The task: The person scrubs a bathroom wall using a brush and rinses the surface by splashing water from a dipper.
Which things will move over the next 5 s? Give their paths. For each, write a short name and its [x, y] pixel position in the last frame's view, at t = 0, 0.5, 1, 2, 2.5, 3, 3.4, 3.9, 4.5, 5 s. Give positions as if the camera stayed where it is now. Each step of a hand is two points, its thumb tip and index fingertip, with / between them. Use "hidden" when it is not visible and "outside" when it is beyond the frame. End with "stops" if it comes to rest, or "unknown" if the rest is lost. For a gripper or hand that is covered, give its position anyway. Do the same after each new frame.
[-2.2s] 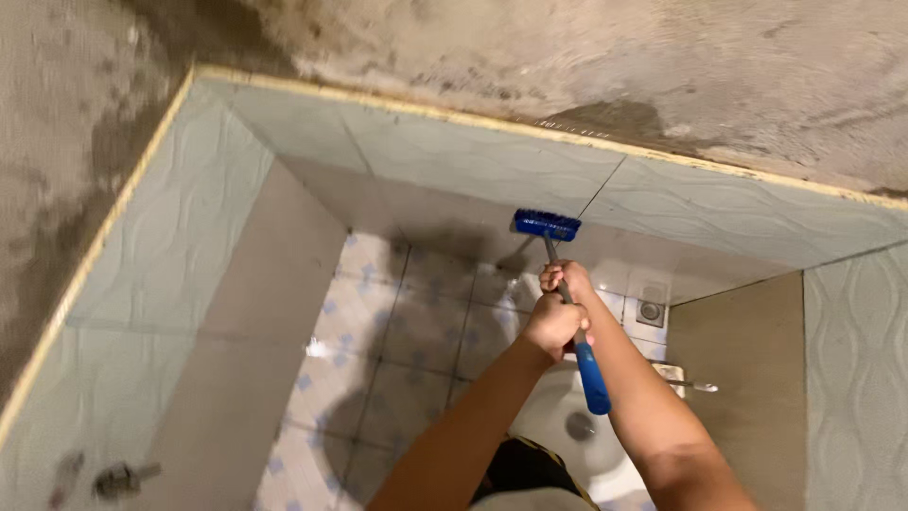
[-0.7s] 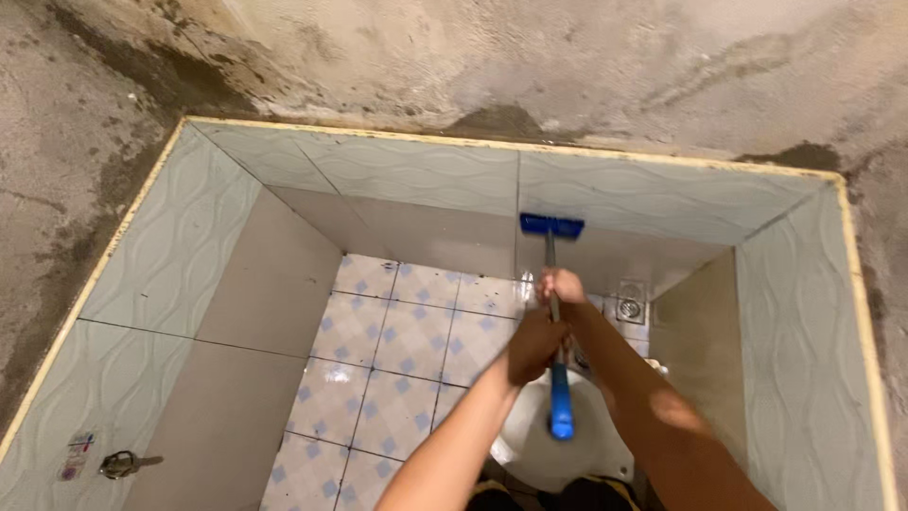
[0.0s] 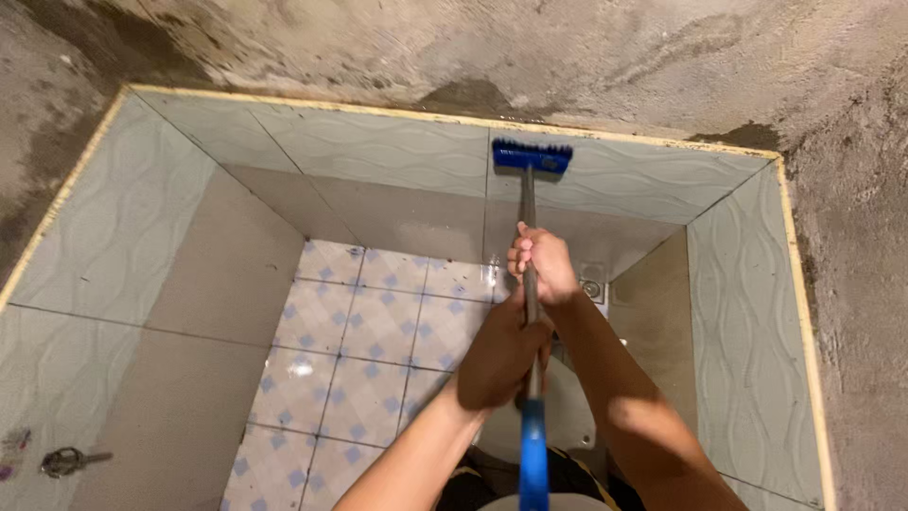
long-handled blue scrub brush: [531, 301] [507, 327] [517, 299] [546, 313] [604, 303] [613, 320] [684, 290] [665, 298] [786, 310] [687, 319]
left hand: [540, 331]/[546, 307] [528, 351]/[533, 317] [525, 355]/[523, 306] [573, 327]/[576, 311] [627, 350]/[605, 303] [644, 328]/[649, 334] [736, 351]/[704, 299] [706, 307]/[706, 305] [853, 347]/[810, 290] [732, 332]/[731, 323]
right hand: [523, 232]/[530, 240] [497, 263]/[504, 266] [509, 232]/[509, 231] [537, 254]/[538, 262] [607, 236]/[601, 238] [599, 276]/[601, 282] [671, 224]/[665, 229] [643, 259]/[648, 263] [758, 225]/[750, 230] [655, 266]/[653, 276]

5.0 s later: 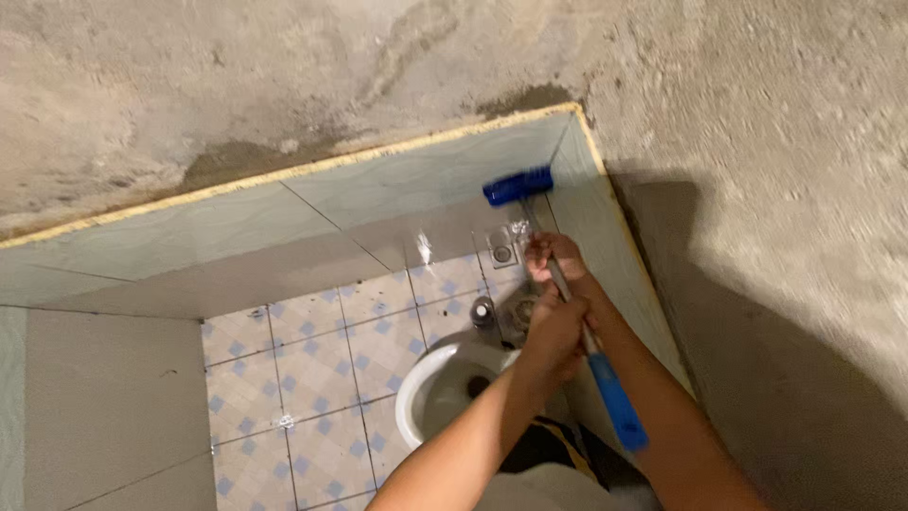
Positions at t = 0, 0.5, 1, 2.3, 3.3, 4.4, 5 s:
long-handled blue scrub brush: [563, 287] [564, 275] [549, 408] [218, 424] [161, 377] [147, 370] [180, 357]
left hand: [588, 303]/[585, 293] [594, 312]/[589, 306] outside/[550, 462] [189, 458]/[199, 441] [140, 402]/[155, 377] [124, 389]/[133, 369] [149, 369]/[157, 355]
right hand: [536, 232]/[534, 244] [524, 208]/[539, 215] [546, 261]/[548, 276] [218, 378]/[232, 385] [168, 313]/[164, 317] [147, 307]/[147, 313] [178, 294]/[180, 298]

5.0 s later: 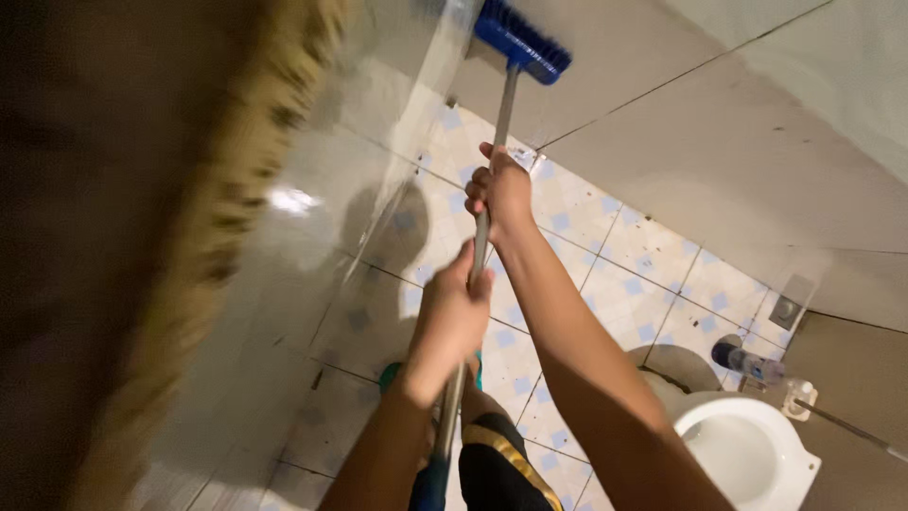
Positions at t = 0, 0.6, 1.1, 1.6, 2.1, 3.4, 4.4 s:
long-handled blue scrub brush: [480, 255] [506, 287] [492, 270] [512, 269] [494, 271] [542, 227] [636, 234]
left hand: [490, 272]/[482, 246] [514, 302]/[506, 275] [500, 280]/[499, 282] [520, 289]/[511, 271] [509, 292]/[499, 261] [569, 237]/[567, 232] [690, 244]/[695, 220]
right hand: [500, 148]/[483, 150] [524, 189]/[505, 188] [494, 209]/[485, 209] [512, 185]/[504, 184] [503, 154]/[489, 153] [547, 141]/[538, 137] [629, 147]/[624, 167]

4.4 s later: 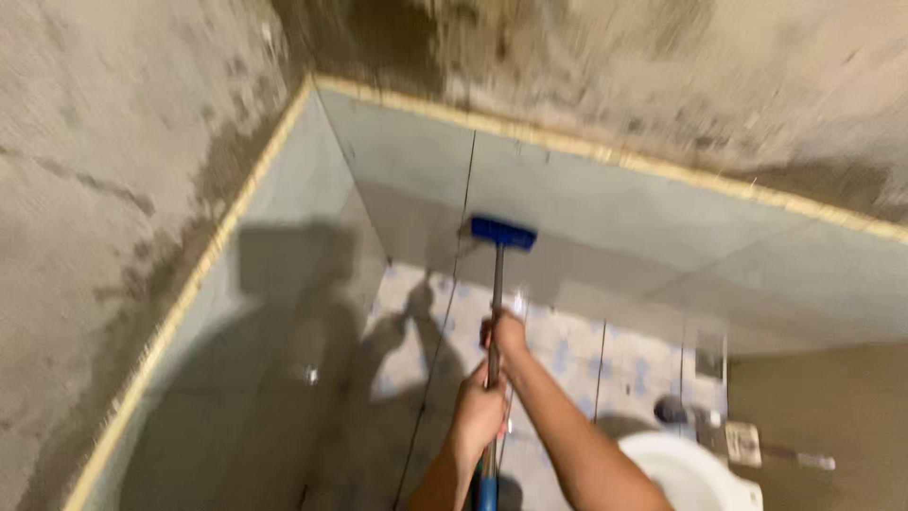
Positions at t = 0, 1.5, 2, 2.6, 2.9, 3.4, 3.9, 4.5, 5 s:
long-handled blue scrub brush: [492, 366] [473, 360] [466, 368] [462, 381] [491, 393] [510, 407] [487, 384] [521, 401] [561, 422]
left hand: [504, 373]/[510, 356] [477, 369]/[482, 353] [473, 375]/[478, 369] [463, 384]/[467, 385] [495, 392]/[498, 395] [520, 411]/[520, 405] [491, 385]/[493, 381] [530, 406]/[532, 400] [577, 438]/[572, 418]
right hand: [494, 305]/[490, 319] [475, 311]/[470, 307] [468, 319]/[463, 315] [461, 340]/[459, 345] [486, 347]/[483, 346] [505, 354]/[498, 346] [488, 353]/[483, 350] [522, 347]/[519, 354] [554, 363]/[547, 362]

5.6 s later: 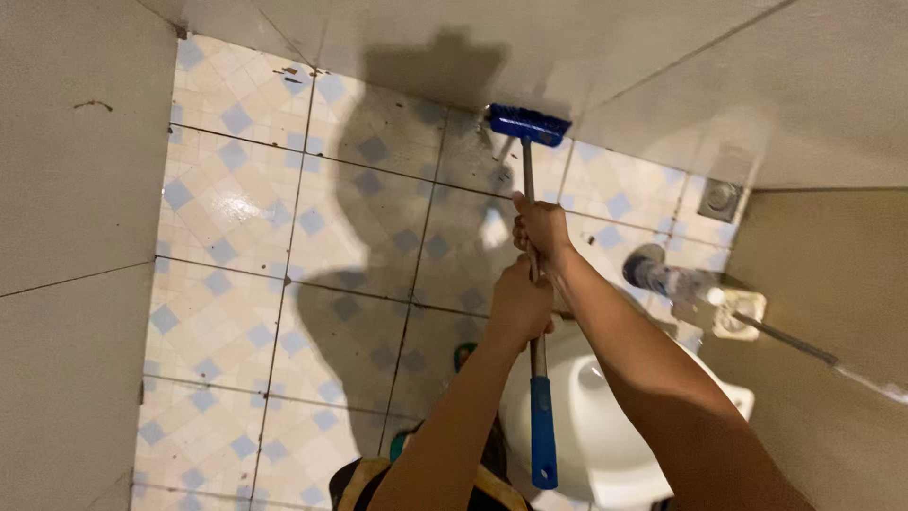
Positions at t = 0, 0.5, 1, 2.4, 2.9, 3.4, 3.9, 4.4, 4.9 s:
long-handled blue scrub brush: [535, 267] [561, 280] outside [566, 251] [766, 342] [630, 255] [596, 246] outside [889, 347]
left hand: [545, 280]/[548, 279] [574, 306]/[558, 263] outside [595, 247]/[598, 252] outside/[817, 324] [680, 269]/[675, 264] [622, 242]/[624, 249] outside outside
right hand: [517, 196]/[524, 216] [540, 180]/[549, 196] [881, 132]/[893, 174] [551, 186]/[555, 192] [715, 200]/[716, 207] [606, 171]/[607, 181] [572, 194]/[580, 204] [854, 204]/[851, 217] [806, 210]/[809, 222]

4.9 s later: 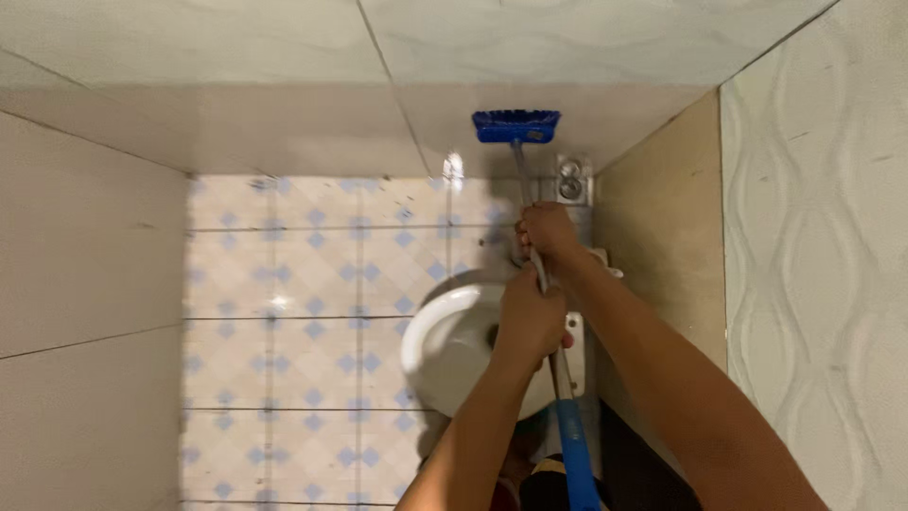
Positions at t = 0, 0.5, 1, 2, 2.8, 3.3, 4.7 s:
long-handled blue scrub brush: [541, 275] [514, 276] [527, 281] [549, 305] [561, 306] [622, 316] [520, 386]
left hand: [555, 288]/[556, 281] [516, 274]/[519, 276] [533, 276]/[533, 280] [559, 310]/[541, 286] [569, 312]/[564, 309] [640, 328]/[617, 318] [520, 417]/[530, 423]
right hand: [523, 214]/[522, 220] [504, 249]/[508, 254] [514, 246]/[514, 250] [536, 263]/[535, 270] [547, 255]/[549, 266] [608, 252]/[604, 256] [523, 307]/[518, 309]

